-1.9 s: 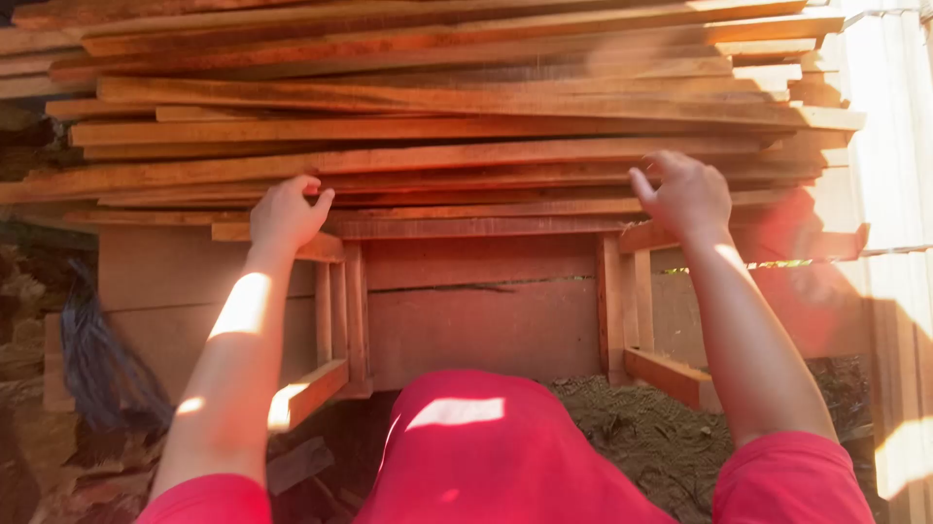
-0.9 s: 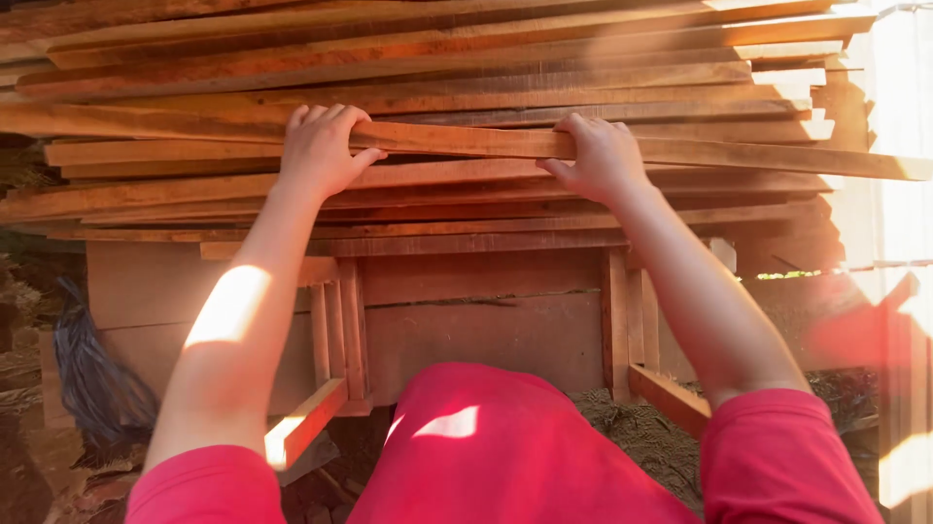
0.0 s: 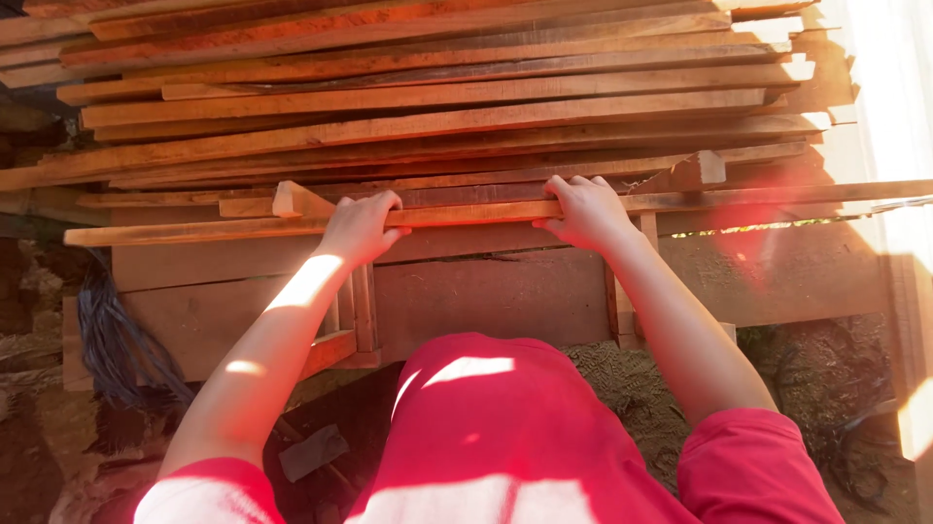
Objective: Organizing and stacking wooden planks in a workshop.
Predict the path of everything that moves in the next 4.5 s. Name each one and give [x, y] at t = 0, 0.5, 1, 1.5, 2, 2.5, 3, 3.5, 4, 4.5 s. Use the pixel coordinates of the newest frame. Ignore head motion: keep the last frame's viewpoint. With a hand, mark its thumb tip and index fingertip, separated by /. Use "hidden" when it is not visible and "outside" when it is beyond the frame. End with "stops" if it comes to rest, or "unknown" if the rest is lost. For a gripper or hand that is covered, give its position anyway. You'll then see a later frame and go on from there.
brown wooden plank: [488, 214] [491, 238] [496, 249] [497, 290] [497, 331] [492, 332] [494, 336] [492, 338] stops
left hand: [402, 234]/[394, 212] [420, 251]/[424, 231] [445, 254]/[429, 245] [445, 308]/[427, 285] [444, 348]/[427, 325] [438, 341]/[427, 325] [442, 354]/[431, 337] [452, 345]/[443, 333] [449, 342]/[431, 336] [451, 341]/[450, 332]
right hand: [541, 226]/[552, 193] [536, 247]/[537, 229] [523, 254]/[531, 238] [523, 300]/[530, 277] [524, 342]/[529, 319] [525, 340]/[528, 321] [525, 351]/[537, 333] [527, 347]/[529, 332] [517, 344]/[540, 337] [513, 346]/[548, 338]

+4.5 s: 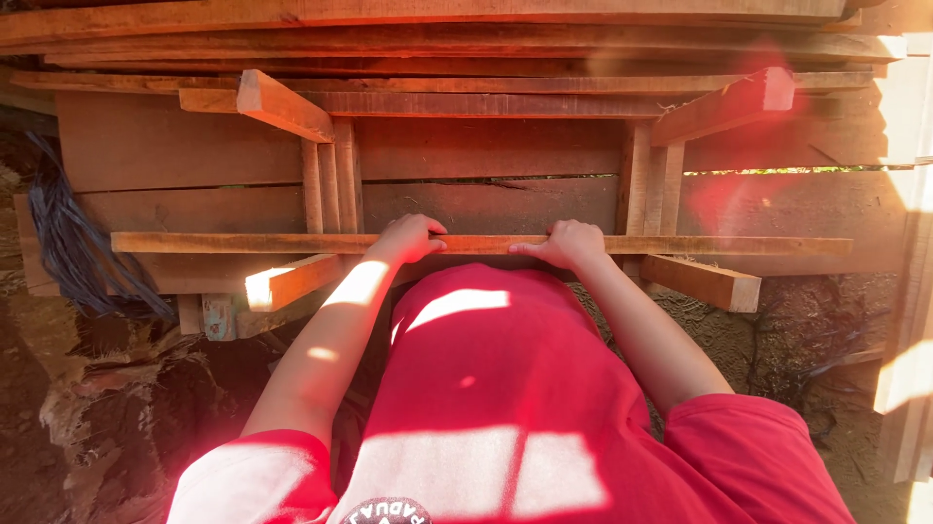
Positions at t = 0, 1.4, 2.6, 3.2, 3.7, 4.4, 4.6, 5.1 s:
reddish-brown wooden plank: [437, 9] [437, 9] [456, 5] [480, 6] [480, 111] [480, 142] [483, 144] [483, 185]
left hand: [443, 247]/[442, 239] [454, 240]/[446, 233] [345, 26]/outside [391, 20]/outside [360, 128]/[362, 100] [404, 156]/[406, 134] [409, 158]/[407, 135] [447, 230]/[421, 166]
right hand: [510, 251]/[548, 248] [514, 244]/[533, 239] [547, 14]/outside [568, 27]/outside [599, 140]/[610, 106] [549, 161]/[549, 134] [548, 160]/[547, 138] [532, 192]/[539, 178]

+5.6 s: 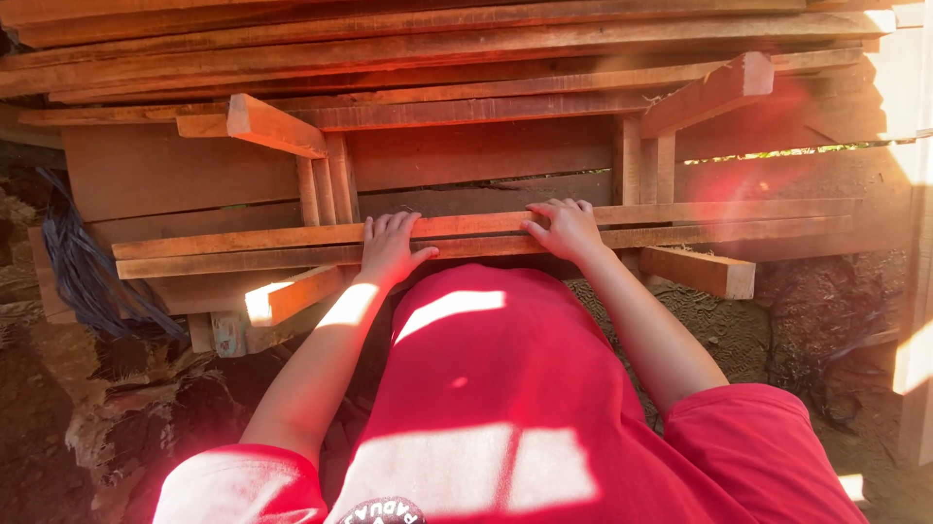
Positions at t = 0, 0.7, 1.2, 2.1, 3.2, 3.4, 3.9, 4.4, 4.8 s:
shorter dark reddish wooden plank: [493, 109] [493, 109] [493, 109] [493, 109] [493, 109] [493, 109] [483, 103] [472, 65] [479, 54]
left hand: [435, 251]/[418, 216] [435, 253]/[422, 206] [435, 252]/[429, 216] [441, 250]/[439, 222] [452, 235]/[439, 219] [419, 137]/[413, 119] [380, 104]/[383, 85] [354, 64]/[363, 43] [371, 76]/[353, 36]
right hand: [527, 225]/[530, 211] [503, 232]/[513, 214] [496, 226]/[503, 214] [484, 247]/[512, 230] [495, 202]/[505, 190] [544, 134]/[546, 95] [561, 106]/[547, 63] [560, 72]/[564, 43] [555, 73]/[596, 28]

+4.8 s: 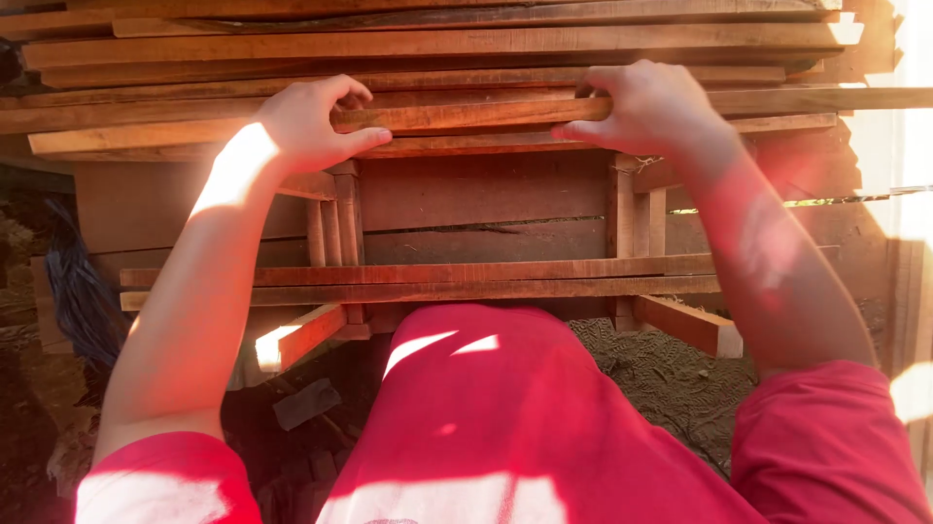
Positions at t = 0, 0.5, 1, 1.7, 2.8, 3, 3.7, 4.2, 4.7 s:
shorter dark reddish wooden plank: [481, 115] [483, 194] [470, 198] [494, 196] [491, 249] stops
left hand: [382, 139]/[365, 102] [417, 211]/[410, 200] [427, 215]/[424, 193] [477, 252]/[443, 185] [447, 308]/[440, 239] [440, 301]/[440, 242] [438, 306]/[438, 242] stops
right hand: [553, 138]/[589, 96] [537, 203]/[550, 188] [522, 209]/[523, 185] [508, 199]/[517, 187] [501, 251]/[512, 237] stops

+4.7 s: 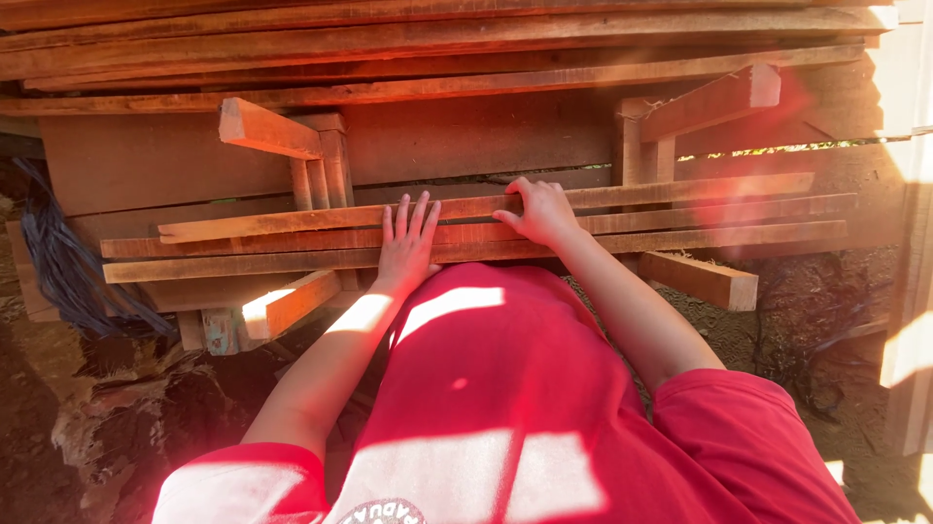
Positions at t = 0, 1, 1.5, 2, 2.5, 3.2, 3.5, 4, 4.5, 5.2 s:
left hand: [436, 270]/[437, 203] [444, 265]/[442, 200] [447, 263]/[446, 202] [445, 265]/[446, 197] [444, 261]/[446, 200] [447, 260]/[447, 198] [456, 257]/[447, 198] [410, 52]/[402, 36] outside outside
right hand: [500, 215]/[512, 193] [497, 211]/[508, 191] [490, 219]/[501, 199] [508, 264]/[498, 200] [518, 257]/[525, 191] [520, 258]/[526, 191] [510, 232]/[523, 189] [527, 24]/[542, 3] outside outside

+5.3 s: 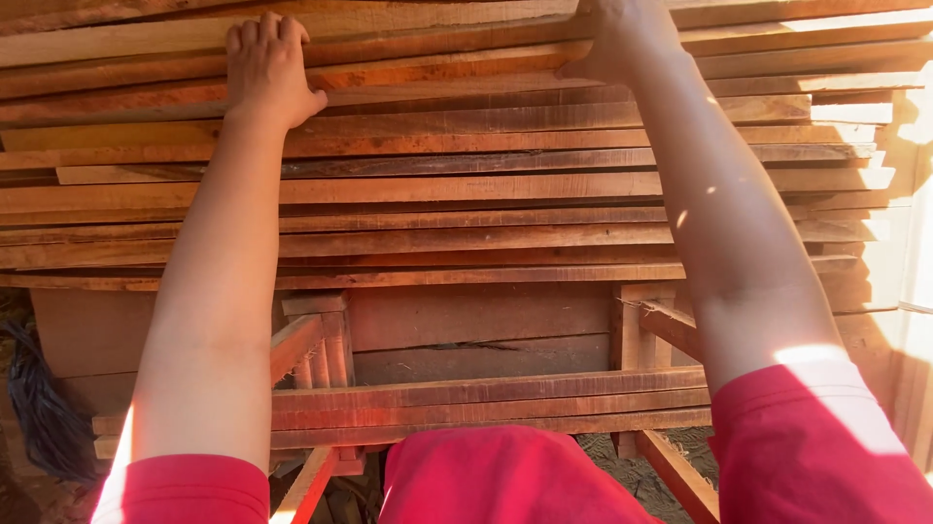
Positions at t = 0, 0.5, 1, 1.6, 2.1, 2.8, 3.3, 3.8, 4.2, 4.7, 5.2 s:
long orange wooden plank: [459, 64] [451, 52] [456, 120] [449, 125] stops
long pale wooden plank: [459, 29] [451, 28] [459, 75] [457, 71] [457, 77] [453, 78] [462, 91] [471, 172] [476, 440] [470, 362] [466, 362]
left hand: [312, 92]/[295, 37] [306, 79]/[305, 26] [340, 136]/[326, 95] [338, 90]/[310, 64] [337, 90]/[313, 67] [339, 75]/[308, 78] [355, 87]/[309, 76] [343, 188]/[284, 180] [409, 454]/[338, 477] [398, 387]/[371, 355] [397, 380]/[387, 347]
right hand: [557, 73]/[581, 23] [567, 61]/outside [574, 123]/[576, 77] [565, 72]/[581, 47] [548, 73]/[582, 52] [550, 71]/[586, 61] [542, 87]/[591, 66] [600, 177]/[663, 154] [559, 425]/[605, 410] [539, 381]/[544, 333] [528, 372]/[534, 344]

